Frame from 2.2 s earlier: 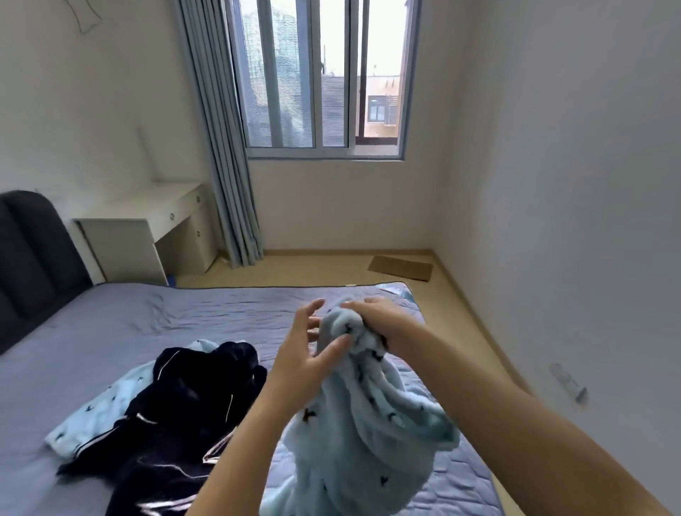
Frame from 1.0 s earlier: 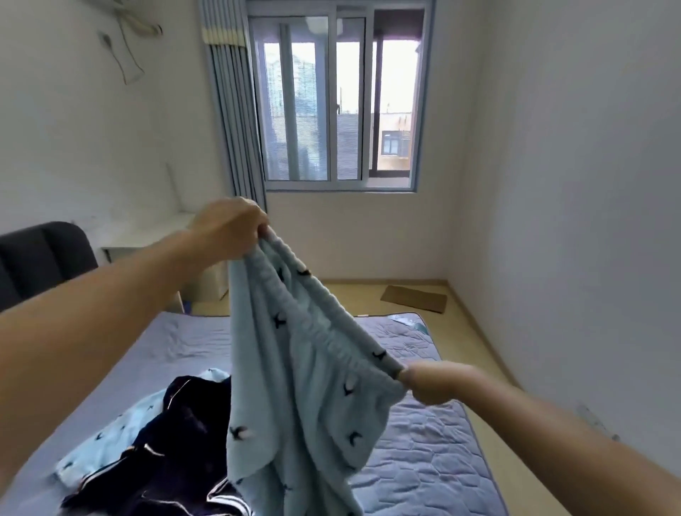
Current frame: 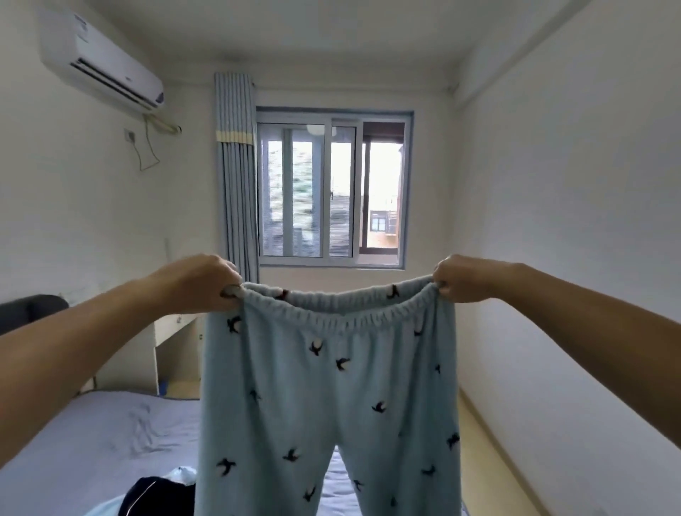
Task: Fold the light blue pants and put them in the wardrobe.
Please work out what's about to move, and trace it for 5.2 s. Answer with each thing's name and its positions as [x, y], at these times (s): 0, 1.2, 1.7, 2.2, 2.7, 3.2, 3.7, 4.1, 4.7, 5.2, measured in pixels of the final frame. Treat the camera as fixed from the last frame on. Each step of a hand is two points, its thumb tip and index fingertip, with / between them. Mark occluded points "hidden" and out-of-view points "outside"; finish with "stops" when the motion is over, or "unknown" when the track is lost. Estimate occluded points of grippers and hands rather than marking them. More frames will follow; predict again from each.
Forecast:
light blue fleece pants: [332, 415] [354, 408] outside outside outside outside outside outside outside outside
left hand: [233, 297]/[218, 299] [258, 295]/[257, 294] [328, 447]/[324, 451] outside outside outside/[335, 494] outside [295, 511]/[305, 489] [287, 479]/[291, 486] outside
right hand: [438, 287]/[450, 295] [462, 282]/[463, 289] [392, 440]/[398, 440] outside/[360, 506] outside outside/[383, 511] outside/[422, 513] outside/[395, 513] [439, 485]/[435, 478] [450, 463]/[441, 450]

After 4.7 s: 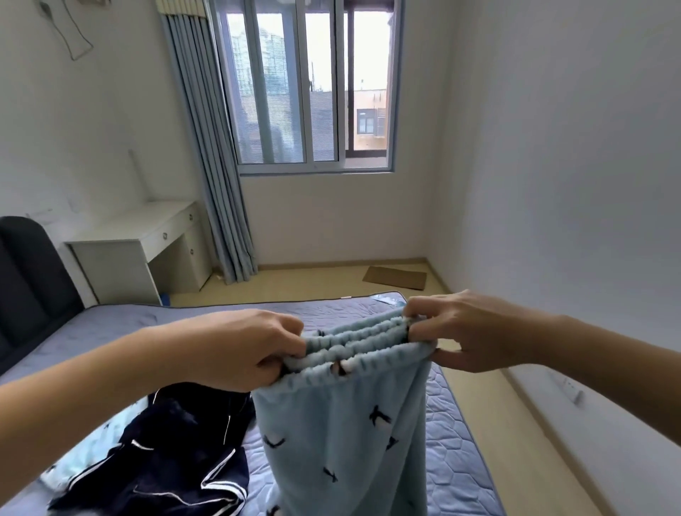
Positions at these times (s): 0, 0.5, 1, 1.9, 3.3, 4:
light blue fleece pants: [349, 436] [379, 431] [358, 415] [345, 341] [342, 203] [365, 495]
left hand: [278, 357]/[282, 363] [320, 443]/[322, 417] [289, 350]/[288, 339] [278, 244]/[288, 230] [317, 91]/[304, 71] outside
right hand: [422, 353]/[419, 347] [433, 334]/[425, 324] [435, 337]/[430, 329] [425, 241]/[420, 244] [404, 90]/[406, 94] [443, 502]/[446, 512]

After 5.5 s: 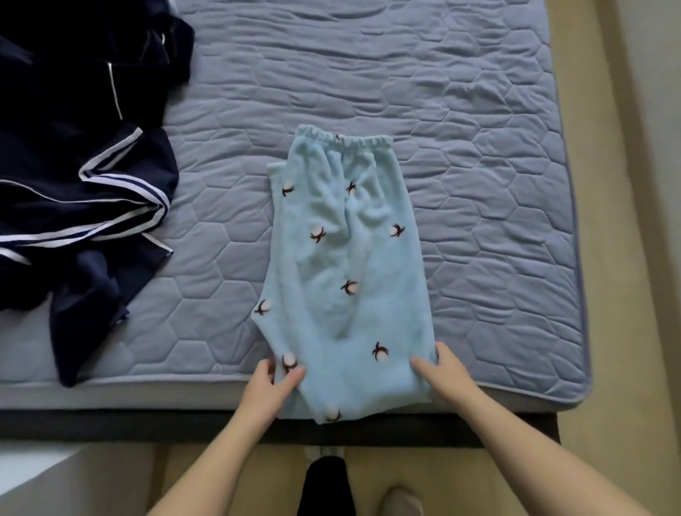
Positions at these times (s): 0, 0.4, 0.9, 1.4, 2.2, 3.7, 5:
light blue fleece pants: [346, 279] [349, 282] [347, 286] [349, 286] [346, 282] [332, 268] [333, 281]
left hand: [302, 368]/[284, 361] [294, 402]/[284, 392] [301, 394]/[287, 385] [276, 394]/[272, 398] [255, 306]/[255, 318] [281, 194]/[273, 200] [296, 328]/[284, 292]
right hand: [411, 359]/[419, 349] [423, 382]/[434, 367] [414, 373]/[424, 365] [430, 366]/[428, 369] [413, 270]/[411, 277] [364, 191]/[374, 197] [386, 315]/[394, 281]

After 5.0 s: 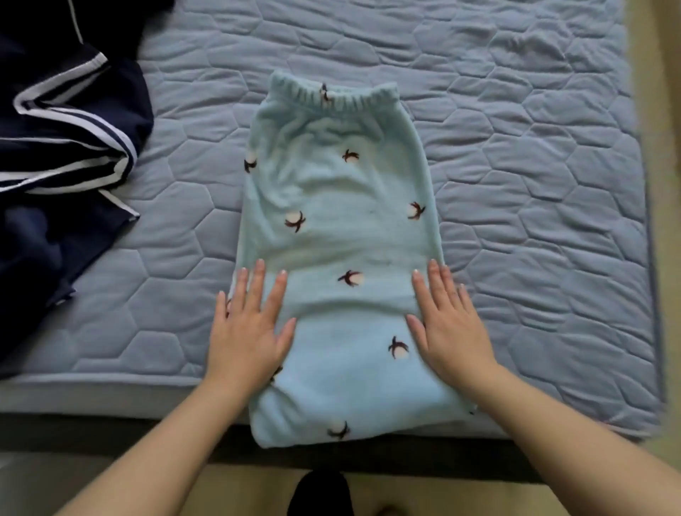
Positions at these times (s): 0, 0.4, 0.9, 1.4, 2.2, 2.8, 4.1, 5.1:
light blue fleece pants: [343, 266] [347, 277] [367, 474] [341, 254] [335, 265] [337, 464] hidden hidden
left hand: [292, 322]/[279, 276] [305, 400]/[293, 382] outside [280, 217]/[260, 176] [285, 238]/[253, 241] outside/[235, 481] unknown
right hand: [408, 312]/[420, 270] [448, 369]/[448, 363] outside/[502, 475] [420, 216]/[434, 178] [403, 244]/[422, 248] [483, 397]/[439, 403] unknown

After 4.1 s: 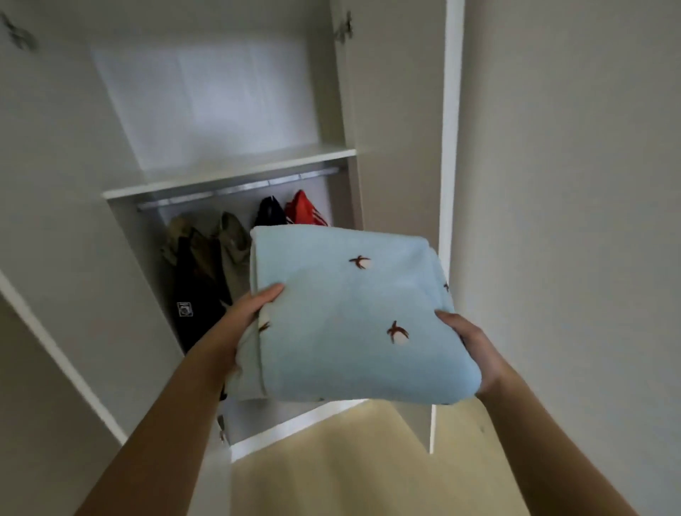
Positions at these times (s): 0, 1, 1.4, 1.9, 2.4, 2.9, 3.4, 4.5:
light blue fleece pants: [351, 317] [201, 120] [196, 160] [192, 163] [177, 160] [177, 159] [169, 145] hidden
left hand: [284, 287]/[298, 289] [164, 116]/[166, 119] [158, 146]/[150, 154] [179, 148]/[179, 149] [166, 152]/[163, 150] [166, 151]/[163, 147] [182, 154]/[184, 146] outside
right hand: [435, 324]/[406, 321] [239, 109]/[234, 114] [225, 143]/[232, 142] [195, 149]/[200, 150] [182, 152]/[187, 149] [182, 151]/[187, 150] [232, 144]/[231, 130] outside

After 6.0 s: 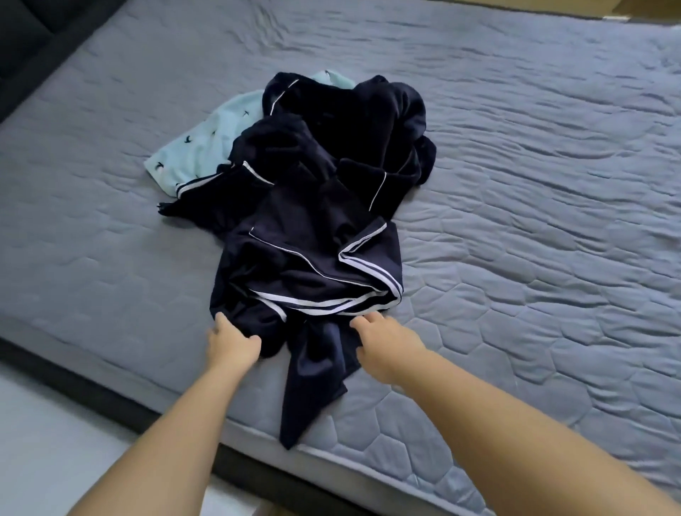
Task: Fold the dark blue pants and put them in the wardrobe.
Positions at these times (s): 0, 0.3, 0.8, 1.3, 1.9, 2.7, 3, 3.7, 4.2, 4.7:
left hand: [250, 338]/[218, 313] [249, 306]/[243, 309] [286, 143]/[299, 154] unknown
right hand: [362, 341]/[355, 321] [342, 345]/[338, 316] [363, 337]/[351, 227] unknown

